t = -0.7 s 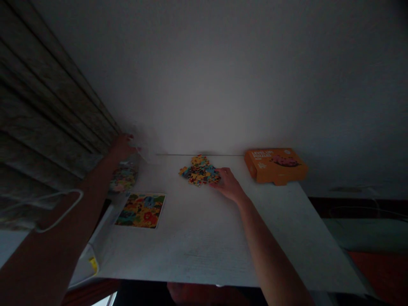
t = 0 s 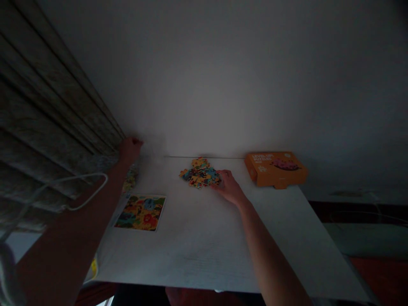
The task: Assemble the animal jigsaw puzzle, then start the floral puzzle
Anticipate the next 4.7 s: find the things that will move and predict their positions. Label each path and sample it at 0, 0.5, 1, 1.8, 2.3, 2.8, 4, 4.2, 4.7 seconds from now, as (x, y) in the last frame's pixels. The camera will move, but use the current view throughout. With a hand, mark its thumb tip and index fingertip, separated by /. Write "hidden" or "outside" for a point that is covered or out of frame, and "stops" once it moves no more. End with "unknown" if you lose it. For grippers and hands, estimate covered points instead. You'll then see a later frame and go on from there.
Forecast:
clear plastic bag: (148, 146) (132, 141) (121, 160) (119, 158) stops
left hand: (143, 144)/(138, 143) (117, 140)/(111, 142) (125, 150)/(119, 141) (205, 177)/(201, 163) (206, 176)/(201, 165) (210, 188)/(213, 176) (203, 180)/(205, 173) (196, 176)/(198, 171) (211, 178)/(212, 172)
right hand: (212, 185)/(215, 172) (213, 185)/(215, 172) (214, 187)/(213, 174) (216, 182)/(215, 172) (212, 185)/(211, 180) (221, 177)/(217, 173) (212, 189)/(212, 173) (218, 179)/(222, 170) (213, 178)/(217, 166)

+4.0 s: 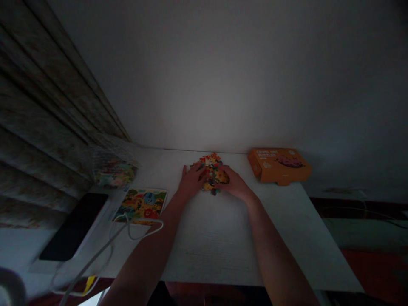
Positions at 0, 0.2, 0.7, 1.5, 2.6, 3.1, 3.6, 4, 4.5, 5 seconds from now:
orange puzzle piece: hidden hidden hidden hidden hidden hidden (229, 158) (221, 164) (206, 173) (200, 183)
teal and green puzzle piece: hidden hidden hidden hidden (177, 166) (169, 165) (169, 165) (169, 165) hidden hidden
left hand: (206, 175)/(207, 168) (198, 170)/(200, 166) (215, 172)/(216, 166) (207, 166)/(208, 168) (200, 173)/(194, 163) (191, 166)/(187, 159) (221, 190)/(219, 174) (211, 178)/(211, 167) (179, 165)/(177, 158) (180, 164)/(178, 158)
right hand: (215, 184)/(215, 168) (222, 174)/(225, 165) (217, 173)/(221, 161) (215, 174)/(219, 162) (210, 164)/(211, 156) (219, 163)/(221, 156) (225, 160)/(229, 155) (221, 169)/(224, 163) (210, 182)/(209, 171) (200, 192)/(199, 180)

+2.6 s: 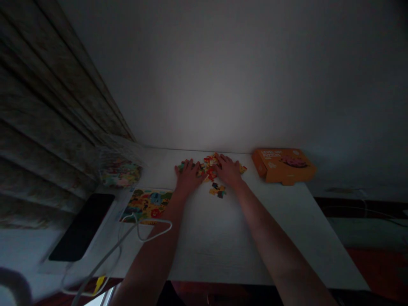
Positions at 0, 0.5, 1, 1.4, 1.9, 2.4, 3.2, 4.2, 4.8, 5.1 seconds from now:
orange puzzle piece: hidden hidden (235, 158) (227, 164) (211, 173) (206, 182) (218, 175) (226, 169) (209, 182) (209, 182)
teal and green puzzle piece: (182, 166) (174, 164) (175, 165) (175, 165) hidden hidden (176, 162) hidden hidden hidden
green and yellow puzzle piece: hidden (173, 173) (181, 179) stops
left hand: (205, 173)/(199, 163) (196, 166)/(192, 159) (226, 189)/(224, 174) (217, 178)/(216, 167) (184, 164)/(182, 158) (185, 164)/(182, 158) (173, 164)/(173, 156) (180, 164)/(178, 158) (185, 165)/(185, 158) (185, 165)/(183, 158)
right hand: (215, 164)/(216, 156) (224, 163)/(225, 156) (231, 160)/(234, 155) (227, 169)/(229, 162) (215, 182)/(214, 171) (206, 191)/(205, 180) (217, 181)/(216, 171) (225, 171)/(227, 161) (213, 185)/(212, 174) (212, 183)/(214, 181)

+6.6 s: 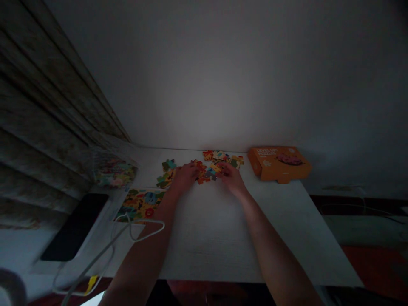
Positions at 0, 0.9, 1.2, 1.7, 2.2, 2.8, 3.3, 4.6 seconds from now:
blue and yellow corner puzzle piece: (214, 172) (207, 189) (207, 190) (205, 191) (206, 192) (205, 194) (196, 197) (196, 197)
red lion puzzle piece: (197, 165) (191, 159) (191, 159) (191, 159) (191, 159) (191, 159) (191, 159) (184, 157)
left hand: (197, 173)/(200, 171) (201, 175)/(205, 174) (203, 175)/(208, 174) (204, 178)/(208, 177) (204, 176)/(208, 174) (204, 176)/(206, 173) (203, 181)/(207, 178) (196, 171)/(197, 167)
right hand: (215, 173)/(215, 165) (210, 188)/(211, 185) (209, 190)/(211, 185) (208, 190)/(211, 185) (206, 196)/(209, 186) (205, 204)/(206, 188) (212, 178)/(214, 172) (212, 180)/(211, 174)

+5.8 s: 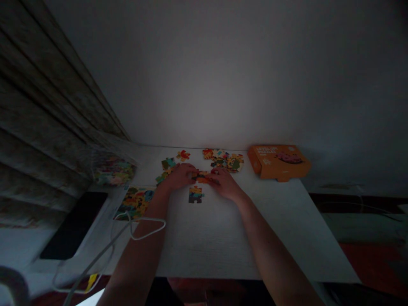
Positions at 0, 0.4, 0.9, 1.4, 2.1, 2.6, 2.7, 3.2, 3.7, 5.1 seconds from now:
teal and green puzzle piece: (168, 163) (168, 163) (168, 163) (168, 163) (168, 163) (168, 163) (168, 163) (168, 163) (169, 163) (216, 176)
left hand: (194, 181)/(199, 174) (193, 182)/(198, 174) (196, 182)/(197, 176) (194, 203)/(195, 187) (197, 192)/(196, 180) (199, 179)/(199, 174) (199, 179)/(199, 174) (197, 177)/(198, 173) (164, 167)/(162, 162) (205, 178)/(212, 167)
right hand: (208, 181)/(203, 177) (209, 181)/(203, 177) (208, 181)/(203, 177) (208, 181)/(203, 176) (207, 181)/(203, 176) (210, 179)/(204, 176) (209, 179)/(204, 177) (225, 166)/(228, 160) (234, 164)/(236, 158) (216, 174)/(214, 169)

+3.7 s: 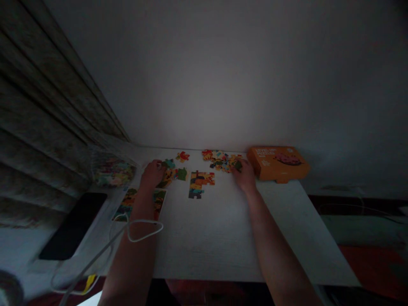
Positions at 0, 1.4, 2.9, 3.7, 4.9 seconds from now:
teal and green puzzle piece: (168, 164) (215, 177) (214, 190) (237, 162) (234, 166)
green and yellow puzzle piece: (167, 178) (167, 178) hidden (167, 169) (167, 165)
left hand: (163, 168)/(162, 163) (204, 179)/(211, 168) (181, 167)/(183, 162) (171, 172)/(167, 164) (219, 178)/(221, 170)
right hand: (233, 165)/(235, 159) (215, 175)/(214, 170) (211, 186)/(212, 184) (234, 167)/(235, 165) (235, 166)/(232, 159)

